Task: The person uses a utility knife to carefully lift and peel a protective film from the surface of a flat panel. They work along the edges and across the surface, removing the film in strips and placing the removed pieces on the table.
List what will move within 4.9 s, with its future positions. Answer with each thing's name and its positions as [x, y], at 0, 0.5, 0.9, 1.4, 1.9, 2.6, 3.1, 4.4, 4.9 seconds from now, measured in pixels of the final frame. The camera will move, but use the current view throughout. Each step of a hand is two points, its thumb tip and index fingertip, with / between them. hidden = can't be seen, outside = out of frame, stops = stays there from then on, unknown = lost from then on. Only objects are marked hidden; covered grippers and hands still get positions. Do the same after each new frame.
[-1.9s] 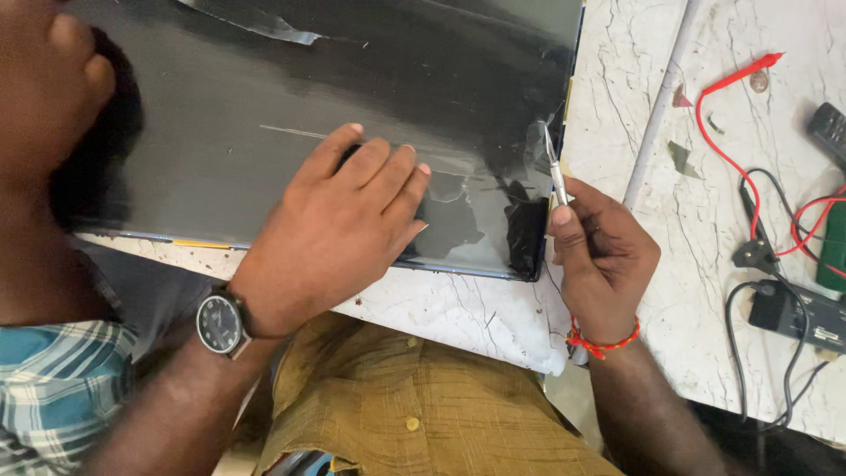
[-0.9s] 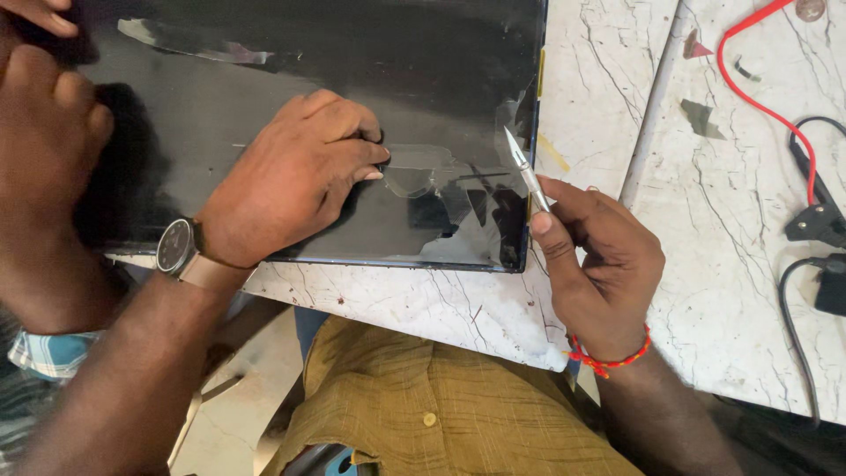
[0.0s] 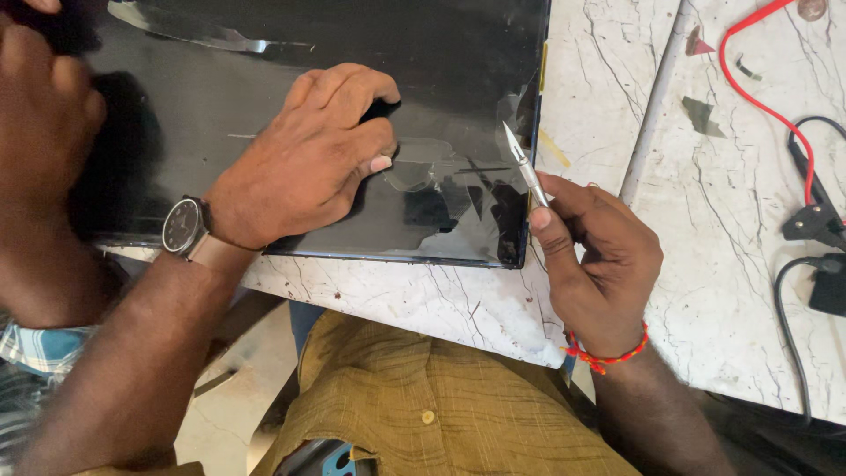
silver utility knife: [533, 181] [531, 183] [527, 183] [472, 231] [463, 226] [460, 229] [453, 232] [446, 224] [447, 226]
left hand: [387, 157]/[379, 157] [373, 173]/[372, 152] [375, 181]/[378, 162] [376, 181]/[378, 157] [376, 179]/[376, 161] [378, 180]/[380, 160] [379, 184]/[381, 157] [396, 201]/[401, 167] [389, 203]/[395, 180]
right hand: [536, 211]/[541, 179] [533, 212]/[536, 180] [529, 211]/[532, 177] [487, 251]/[476, 220] [487, 255]/[464, 218] [491, 269]/[463, 224] [476, 284]/[457, 230] [463, 249]/[452, 220] [460, 245]/[452, 220]

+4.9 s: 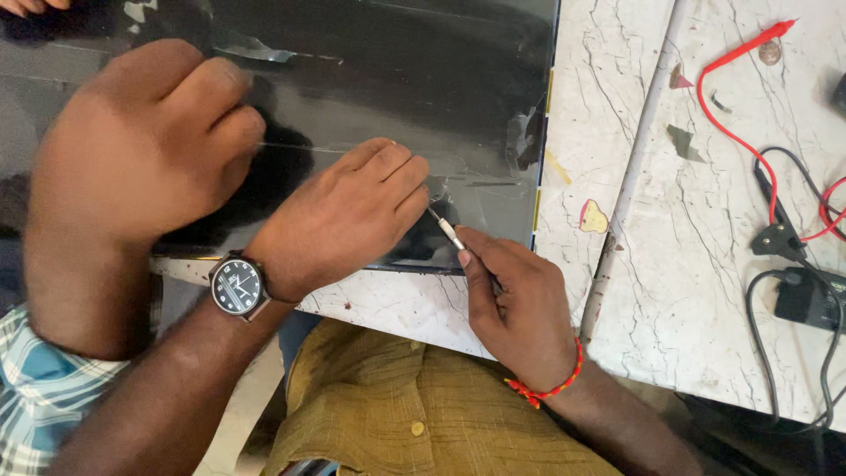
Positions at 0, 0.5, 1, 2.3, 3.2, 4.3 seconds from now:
silver utility knife: [455, 238] [503, 205] [504, 184] [520, 150] [518, 154] [540, 45]
long grey film strip: hidden hidden [285, 88] [285, 88] [285, 88] [692, 102]
left hand: [398, 214]/[406, 192] [429, 187]/[437, 173] [450, 170]/[445, 166] [776, 202]/[768, 199] outside/[730, 209] [439, 210]/[430, 193]
right hand: [467, 257]/[459, 232] [504, 227]/[500, 208] [456, 195]/[458, 174] [477, 188]/[476, 182] [474, 184]/[473, 183] [492, 79]/[510, 93]

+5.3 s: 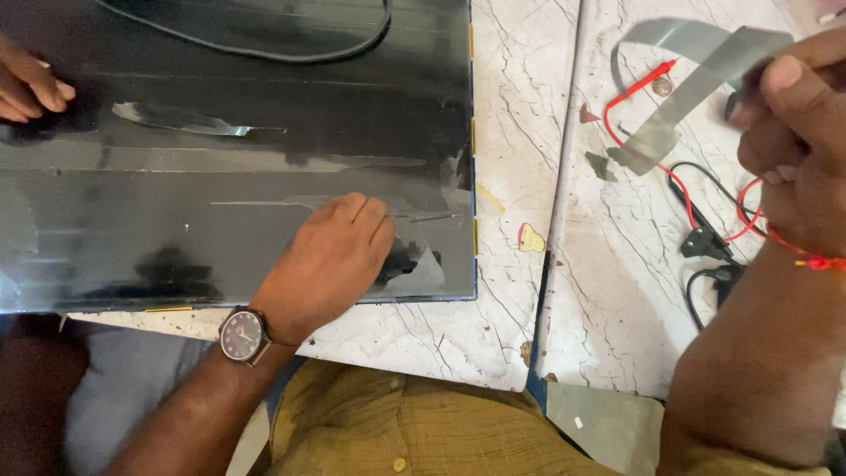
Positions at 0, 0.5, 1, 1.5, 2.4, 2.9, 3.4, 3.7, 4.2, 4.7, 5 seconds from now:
silver utility knife: [661, 76] [771, 63] [456, 196] [524, 174] [498, 181] stops
long grey film strip: [714, 63] [704, 143] [651, 120] stops
short curled film strip: hidden hidden hidden hidden [384, 223] [377, 226] [382, 223] [382, 222] [365, 216] [347, 202] [338, 172]
left hand: [375, 251]/[379, 234] [372, 241]/[375, 230] [371, 249]/[372, 228] [367, 250]/[370, 236] [367, 247]/[366, 236] [375, 242]/[368, 230] [367, 234]/[367, 228] [371, 234]/[366, 231] [360, 232]/[349, 229] [334, 219]/[321, 218] [324, 200]/[308, 207]
right hand: [796, 77]/[782, 94] [733, 75]/[746, 68] [463, 199]/[456, 177] [512, 168]/[514, 127] [388, 233]/[385, 228] [391, 229]/[386, 222] [401, 228]/[385, 214] [397, 221]/[389, 220] [373, 198]/[374, 195] [353, 208]/[353, 198] [349, 175]/[352, 171]

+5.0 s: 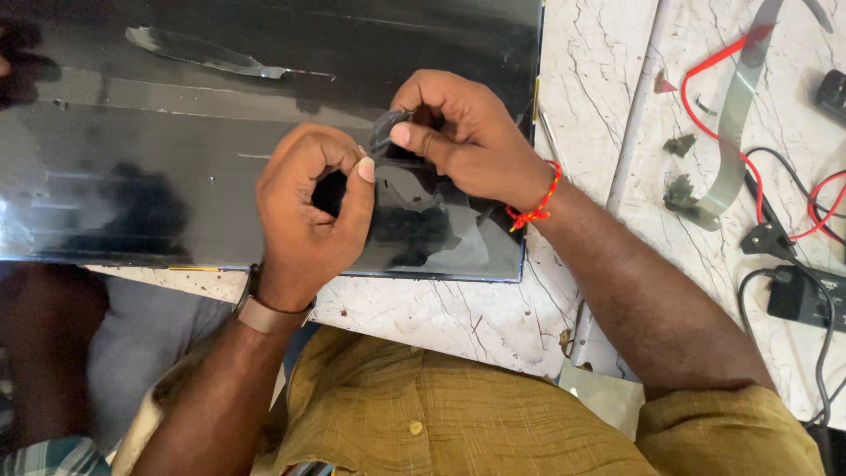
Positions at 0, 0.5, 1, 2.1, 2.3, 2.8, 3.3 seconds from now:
short curled film strip: [383, 130] [386, 136] [266, 65] [566, 84] [695, 106] [771, 96] [798, 109]
left hand: [369, 161]/[352, 169] [373, 154]/[359, 156] [262, 97]/[233, 76] [511, 107]/[530, 44] [638, 118]/[732, 21] [668, 174]/[777, 70] [429, 193]/[423, 123]
right hand: [394, 133]/[398, 130] [406, 133]/[393, 116] [443, 137]/[428, 110] [553, 134]/[563, 67] [629, 145]/[653, 73] [822, 105]/[845, 101] outside

